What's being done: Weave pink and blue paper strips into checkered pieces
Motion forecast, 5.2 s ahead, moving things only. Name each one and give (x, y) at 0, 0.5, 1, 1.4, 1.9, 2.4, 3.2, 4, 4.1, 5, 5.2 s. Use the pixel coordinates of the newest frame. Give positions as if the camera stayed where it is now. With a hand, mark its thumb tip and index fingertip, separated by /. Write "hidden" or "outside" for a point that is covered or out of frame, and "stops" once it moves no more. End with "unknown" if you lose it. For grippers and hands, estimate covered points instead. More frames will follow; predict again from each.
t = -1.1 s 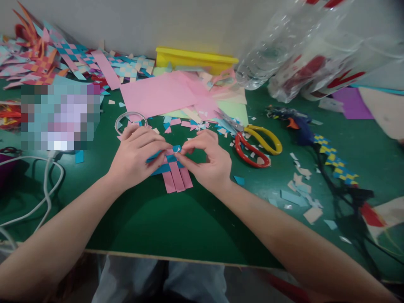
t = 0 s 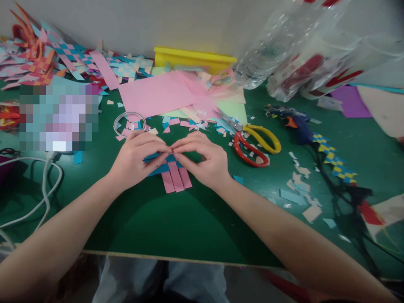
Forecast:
small white piece of tape: hidden (178, 156) (178, 156) (182, 146) (187, 141) (174, 167) (174, 169) hidden hidden hidden hidden
left hand: (168, 154)/(170, 153) (168, 161)/(171, 161) (169, 164)/(174, 167) (166, 164)/(175, 164) (171, 159)/(173, 159) (170, 157)/(174, 157) (170, 157)/(174, 158) (170, 170)/(176, 158) stops
right hand: (176, 153)/(174, 156) (177, 156)/(181, 158) (177, 158)/(182, 158) (181, 151)/(184, 148) (188, 147)/(191, 148) (181, 168)/(182, 171) (184, 180)/(186, 181) (189, 174)/(187, 180) (188, 173)/(185, 178) (178, 167)/(186, 168) (175, 168)/(177, 172)

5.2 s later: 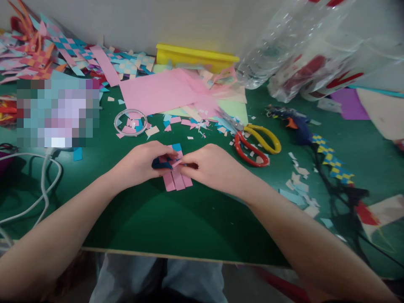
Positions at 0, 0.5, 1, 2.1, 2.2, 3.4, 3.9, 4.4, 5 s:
left hand: (169, 170)/(176, 158) (170, 172)/(174, 159) (176, 174)/(182, 142) (177, 179)/(185, 144) stops

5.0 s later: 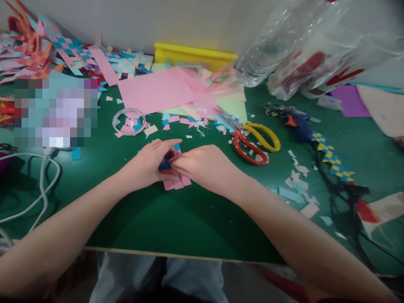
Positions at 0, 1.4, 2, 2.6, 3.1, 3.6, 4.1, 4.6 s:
right hand: (180, 166)/(180, 169) (182, 168)/(181, 172) (175, 166)/(177, 170) (172, 173)/(181, 171) (172, 172)/(177, 171) (175, 167)/(176, 169) (176, 167)/(176, 171) unknown

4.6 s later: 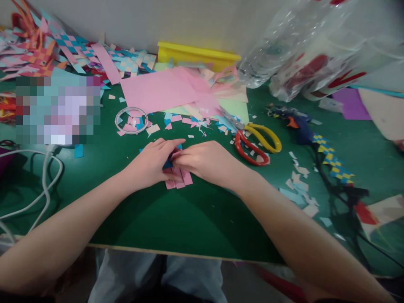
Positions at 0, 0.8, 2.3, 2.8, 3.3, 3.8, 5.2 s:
left hand: (180, 179)/(186, 143) (181, 179)/(185, 144) (181, 178)/(184, 145) (182, 179)/(186, 145) (178, 175)/(184, 145) (179, 176)/(184, 144) (174, 172)/(185, 145)

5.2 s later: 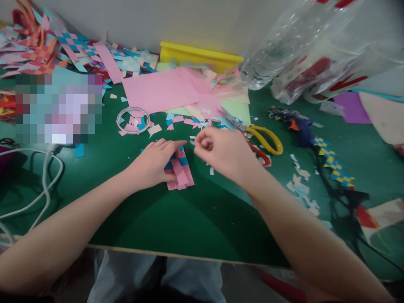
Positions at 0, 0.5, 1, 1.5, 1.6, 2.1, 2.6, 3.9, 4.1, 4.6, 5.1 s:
left hand: (175, 173)/(187, 146) (174, 168)/(186, 148) (172, 169)/(180, 147) (174, 168)/(179, 144) (174, 168)/(179, 143) (165, 167)/(178, 143) (166, 167)/(174, 153) (167, 167)/(173, 156) (167, 168)/(174, 155) (173, 166)/(168, 141) (171, 166)/(172, 142)
right hand: (198, 145)/(195, 146) (212, 130)/(198, 121) (187, 164)/(179, 153) (184, 167)/(175, 162) (182, 164)/(176, 163) unknown

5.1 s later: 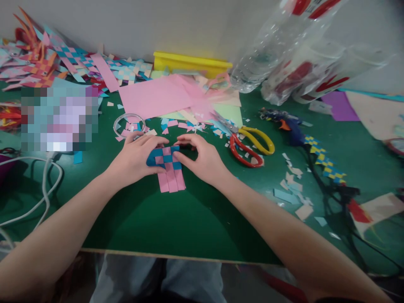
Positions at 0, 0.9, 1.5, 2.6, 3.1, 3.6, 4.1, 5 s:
pink and blue woven paper piece: (166, 163) (165, 168) (164, 165) (163, 174) (164, 173) (161, 156) (162, 152) (170, 164)
left hand: (167, 169)/(166, 146) (166, 153)/(164, 152) (163, 151)/(163, 148) (166, 157)/(168, 157) (170, 161)/(168, 154) (161, 141)/(156, 137) (159, 142)/(155, 133) (171, 162)/(174, 138)
right hand: (174, 155)/(176, 140) (171, 158)/(170, 157) (174, 155)/(175, 152) (171, 160)/(169, 161) (170, 160)/(169, 160) (170, 163)/(171, 154) (174, 157)/(173, 146) (168, 172)/(172, 135)

